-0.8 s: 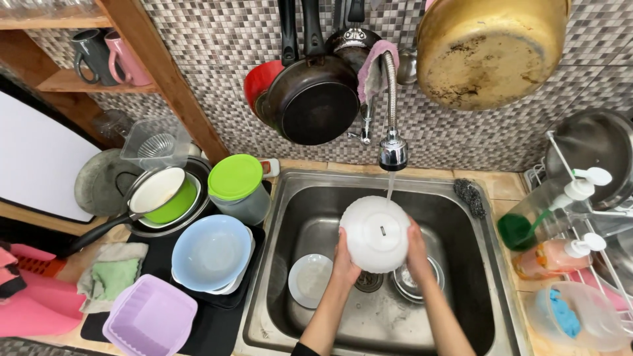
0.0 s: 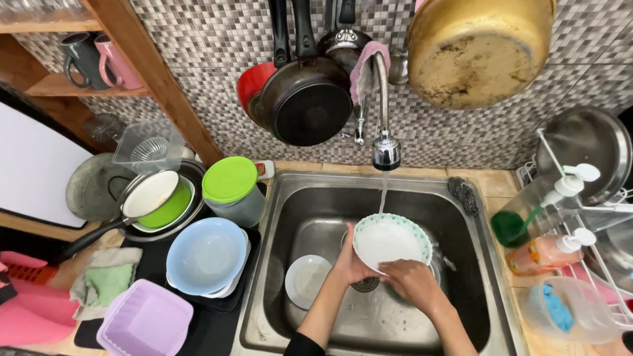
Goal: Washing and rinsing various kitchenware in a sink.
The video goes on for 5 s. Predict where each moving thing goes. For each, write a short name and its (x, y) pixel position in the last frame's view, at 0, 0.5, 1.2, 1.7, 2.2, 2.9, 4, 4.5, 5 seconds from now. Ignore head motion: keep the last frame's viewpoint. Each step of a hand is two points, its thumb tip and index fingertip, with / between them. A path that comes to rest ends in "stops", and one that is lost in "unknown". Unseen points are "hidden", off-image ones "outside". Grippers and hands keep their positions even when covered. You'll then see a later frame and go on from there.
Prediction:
white bowl with green patterned rim: (392, 243) (391, 244) (380, 252) (379, 274) (361, 282) (237, 238) (200, 259) (210, 252) (210, 252)
left hand: (347, 224)/(385, 233) (366, 249)/(369, 235) (340, 249)/(349, 239) (355, 268)/(360, 264) (340, 277)/(343, 276) (193, 286)/(192, 278) (194, 286)/(168, 278) (175, 314)/(156, 309) (164, 332)/(149, 327)
right hand: (384, 278)/(381, 266) (374, 256)/(381, 230) (402, 268)/(394, 260) (415, 281)/(399, 272) (392, 279)/(374, 273) (243, 278)/(236, 271) (211, 314)/(204, 281) (334, 283)/(339, 287) (328, 281)/(334, 276)

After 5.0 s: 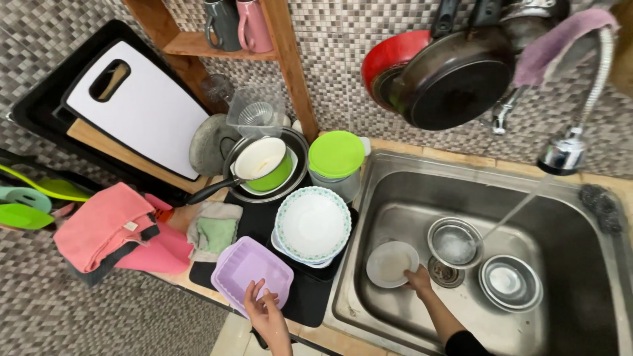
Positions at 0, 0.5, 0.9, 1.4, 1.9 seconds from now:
small white plate: (393, 264) (476, 234) (519, 210) (470, 215) (515, 243)
left hand: (267, 290)/(253, 281) (316, 269)/(314, 260) (428, 266)/(433, 259) (433, 254)/(432, 242) (475, 259)/(472, 253)
right hand: (405, 270)/(409, 266) (489, 245)/(500, 241) (532, 234)/(544, 230) (502, 230)/(494, 224) (542, 255)/(541, 251)

